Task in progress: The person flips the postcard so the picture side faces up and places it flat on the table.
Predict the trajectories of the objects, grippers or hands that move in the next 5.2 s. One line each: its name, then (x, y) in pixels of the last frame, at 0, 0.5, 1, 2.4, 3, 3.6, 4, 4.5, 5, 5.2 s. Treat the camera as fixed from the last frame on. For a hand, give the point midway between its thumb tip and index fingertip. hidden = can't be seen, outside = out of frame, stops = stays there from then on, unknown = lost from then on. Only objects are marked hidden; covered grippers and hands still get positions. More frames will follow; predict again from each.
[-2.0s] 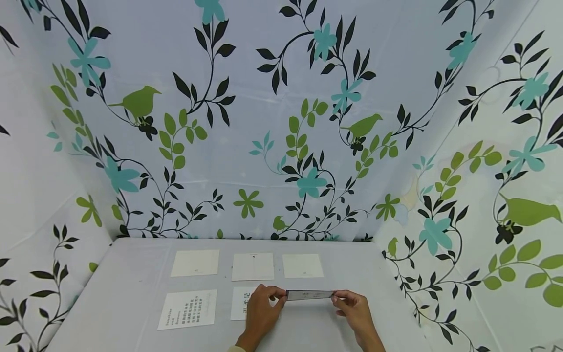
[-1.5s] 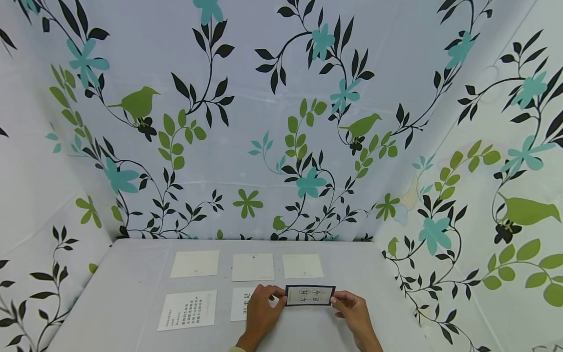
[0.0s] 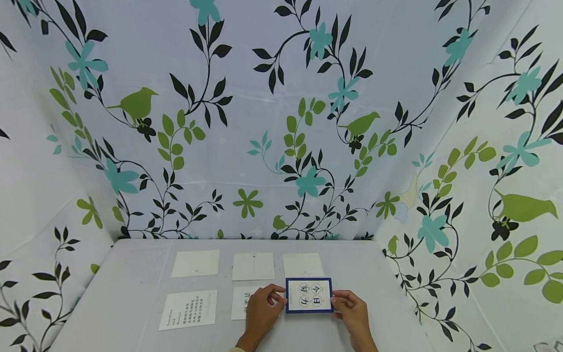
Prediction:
left hand: (280, 294) (283, 295) (282, 297) (283, 303) (282, 306) (282, 308) (282, 309) (281, 309) (282, 303) (281, 301)
right hand: (328, 295) (329, 295) (327, 298) (326, 305) (326, 306) (326, 306) (326, 306) (327, 306) (324, 299) (321, 296)

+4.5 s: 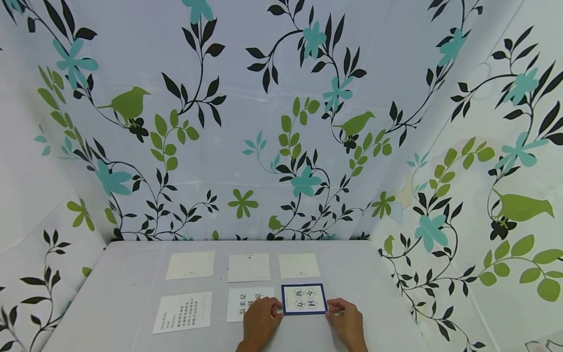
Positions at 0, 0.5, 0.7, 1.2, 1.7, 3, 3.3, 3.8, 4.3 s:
left hand: (277, 311) (278, 305) (277, 302) (275, 293) (278, 279) (278, 264) stops
right hand: (323, 307) (321, 300) (317, 297) (312, 290) (313, 280) (313, 264) stops

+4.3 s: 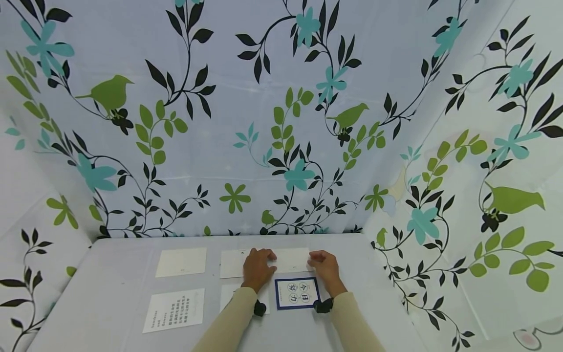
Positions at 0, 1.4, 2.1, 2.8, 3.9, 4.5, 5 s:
pale pink postcard with red text: (293, 260) (293, 258) (294, 252) (295, 248) (294, 247) (292, 251) (292, 254)
left hand: (271, 263) (268, 254) (267, 249) (269, 248) (269, 252) (269, 257) (268, 261)

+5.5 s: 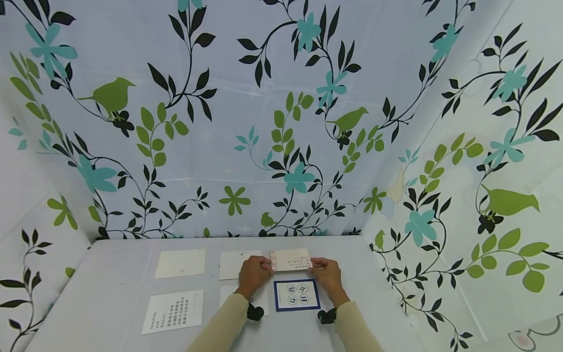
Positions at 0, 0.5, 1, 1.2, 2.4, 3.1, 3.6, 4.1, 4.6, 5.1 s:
left hand: (267, 267) (267, 267) (264, 264) (260, 262) (232, 261) (218, 264) stops
right hand: (305, 265) (306, 266) (302, 263) (297, 262) (269, 260) (257, 265) (253, 266) (255, 264) stops

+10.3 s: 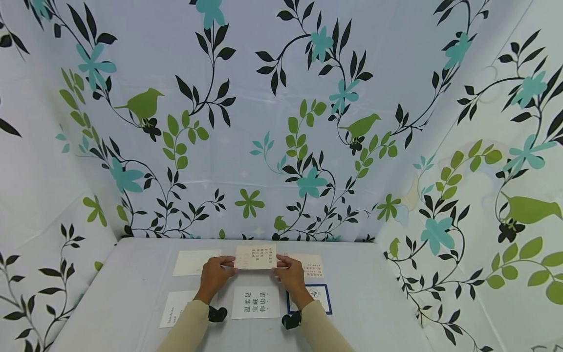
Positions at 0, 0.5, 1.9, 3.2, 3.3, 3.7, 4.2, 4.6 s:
left hand: (231, 264) (231, 268) (228, 272) (215, 264) (213, 264) (205, 265) (195, 266) (188, 266)
right hand: (270, 262) (270, 265) (271, 271) (259, 267) (258, 266) (252, 267) (245, 267) (239, 268)

